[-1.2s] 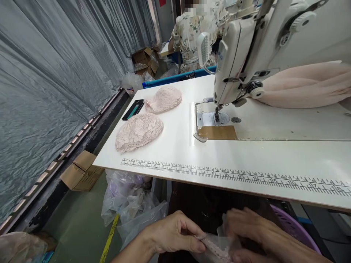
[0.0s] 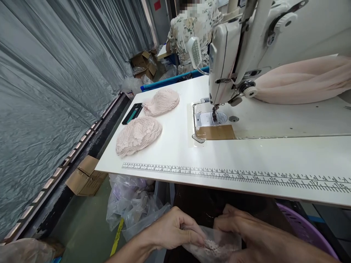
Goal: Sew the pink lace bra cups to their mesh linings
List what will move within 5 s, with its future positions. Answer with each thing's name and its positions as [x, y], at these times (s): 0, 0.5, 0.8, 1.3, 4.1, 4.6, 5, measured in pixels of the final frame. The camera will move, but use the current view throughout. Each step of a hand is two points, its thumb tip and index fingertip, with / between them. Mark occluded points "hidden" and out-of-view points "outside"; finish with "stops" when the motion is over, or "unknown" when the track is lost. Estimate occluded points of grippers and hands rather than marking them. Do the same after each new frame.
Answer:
pink lace bra cup with mesh lining: [213, 245] [222, 257] [215, 253] [216, 256] [170, 234] [172, 242] [180, 244]
left hand: [208, 244]/[207, 243] [213, 262]/[213, 252] [205, 257]/[205, 248] [199, 262]/[200, 254] [162, 233]/[151, 199] [169, 252]/[169, 247] [177, 247]/[178, 243]
right hand: [227, 262]/[224, 250] [227, 251]/outside outside/[229, 259] outside [169, 220]/[178, 235] unknown

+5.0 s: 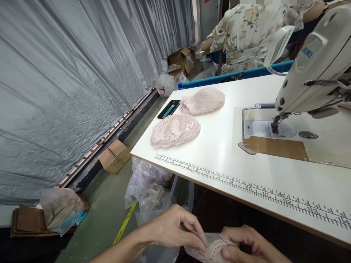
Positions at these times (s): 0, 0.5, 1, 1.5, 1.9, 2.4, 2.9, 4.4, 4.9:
pink lace bra cup with mesh lining: [213, 248] [222, 255] [221, 259] [227, 257] [225, 254] [229, 252] [228, 252] outside [229, 257]
left hand: [211, 249]/[208, 246] [215, 257]/[215, 253] outside/[216, 262] outside/[223, 257] [221, 257]/[220, 251] [224, 261]/[221, 249] [223, 260]/[220, 250] [209, 262]/[218, 260] outside/[223, 258]

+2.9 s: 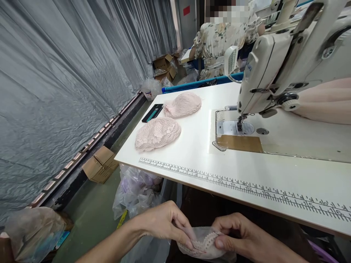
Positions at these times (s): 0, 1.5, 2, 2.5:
pink lace bra cup with mesh lining: [204, 244] [205, 255] [206, 249] [201, 249]
left hand: [198, 252]/[198, 243] [187, 257]/[197, 254] [187, 262]/[202, 251] [189, 253]/[194, 245]
right hand: [210, 241]/[218, 249] [216, 252]/outside unknown

